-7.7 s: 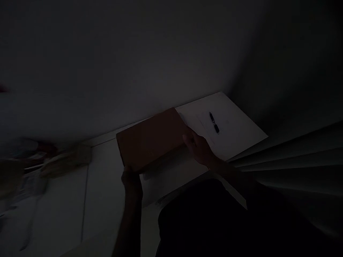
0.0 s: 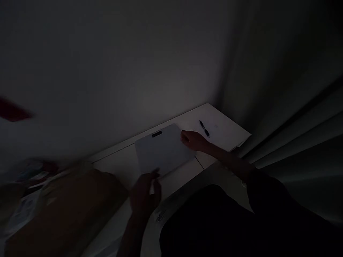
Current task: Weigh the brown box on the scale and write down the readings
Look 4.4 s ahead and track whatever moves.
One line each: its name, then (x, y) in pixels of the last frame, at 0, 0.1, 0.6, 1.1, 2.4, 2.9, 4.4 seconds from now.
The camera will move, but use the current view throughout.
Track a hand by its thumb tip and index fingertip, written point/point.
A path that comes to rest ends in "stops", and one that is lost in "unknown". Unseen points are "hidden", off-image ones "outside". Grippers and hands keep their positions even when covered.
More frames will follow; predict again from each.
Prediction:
black pen: (204, 128) (204, 128) (207, 123) (199, 104) (196, 112) (197, 112) (194, 130)
left hand: (156, 178)/(159, 170) (177, 171)/(184, 165) (215, 157)/(218, 148) (218, 165)/(218, 153) (219, 163)/(218, 154) (220, 163)/(218, 154) (146, 218)/(153, 219)
right hand: (180, 138)/(182, 141) (193, 130)/(193, 127) (201, 128)/(200, 127) (188, 117)/(192, 119) (188, 123)/(195, 125) (189, 121)/(194, 124) (184, 177)/(186, 180)

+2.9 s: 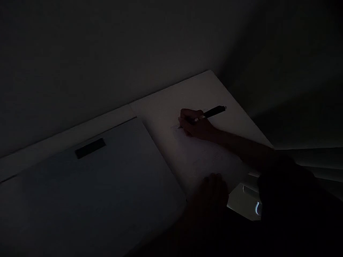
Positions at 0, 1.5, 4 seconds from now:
brown cardboard box: outside outside (120, 142)
black pen: (205, 116) (188, 155) (188, 155)
left hand: (228, 205)/(224, 185) outside unknown
right hand: (174, 120)/(186, 126) outside (145, 240)/(144, 172)

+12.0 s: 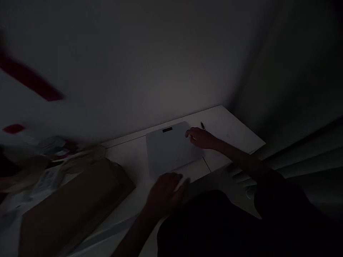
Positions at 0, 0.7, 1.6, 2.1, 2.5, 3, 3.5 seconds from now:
black pen: (203, 126) (210, 118) (213, 117) (213, 117) (212, 123) (210, 133) (209, 133)
right hand: (191, 138)/(186, 138) (202, 120)/(204, 123) (202, 122)/(207, 125) (202, 123)/(207, 125) (202, 122)/(204, 124) (210, 128)/(205, 128) (210, 129)/(203, 127)

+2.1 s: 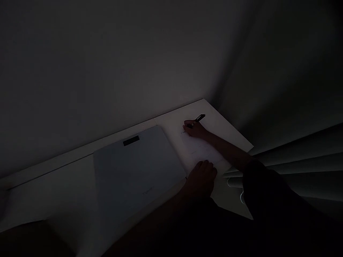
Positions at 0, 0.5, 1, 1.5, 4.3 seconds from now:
brown cardboard box: (32, 241) (32, 241) (32, 241) (32, 241) (134, 153)
black pen: (196, 121) (194, 130) (193, 141) stops
left hand: (212, 178)/(214, 173) (212, 178)/(213, 175) (213, 179)/(213, 173) (187, 222)/(190, 207) (78, 214)/(102, 203)
right hand: (182, 127)/(189, 130) (182, 126)/(185, 128) (192, 132)/(186, 132) (192, 133)/(184, 130) (169, 168)/(164, 165)

